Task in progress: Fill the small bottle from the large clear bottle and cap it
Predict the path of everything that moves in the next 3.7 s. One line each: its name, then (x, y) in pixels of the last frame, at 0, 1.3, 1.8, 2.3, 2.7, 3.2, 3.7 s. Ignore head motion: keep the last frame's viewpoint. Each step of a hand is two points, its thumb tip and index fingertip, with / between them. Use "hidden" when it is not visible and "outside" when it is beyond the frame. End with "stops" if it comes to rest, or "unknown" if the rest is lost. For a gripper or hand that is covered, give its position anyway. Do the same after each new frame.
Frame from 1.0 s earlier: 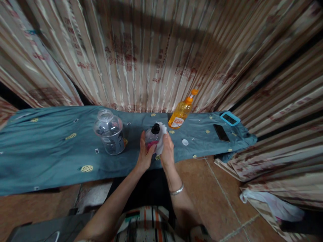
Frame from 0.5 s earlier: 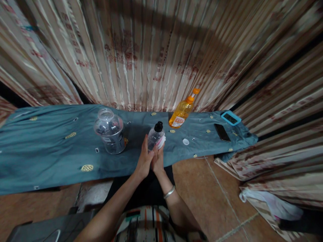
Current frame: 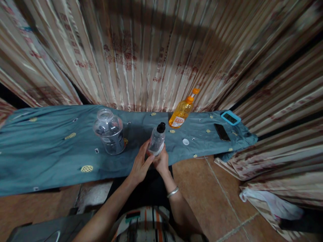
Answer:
small clear bottle with black cap and pink label: (157, 140) (177, 126) (180, 123) stops
crumpled white tissue: hidden (181, 134) (184, 133) (188, 134) (166, 145) (157, 144) (157, 144)
left hand: (152, 154)/(150, 141) (173, 137)/(169, 126) (176, 136)/(173, 125) (174, 138)/(168, 124) (139, 163)/(135, 151) (111, 164)/(81, 149) (124, 145)/(96, 129)

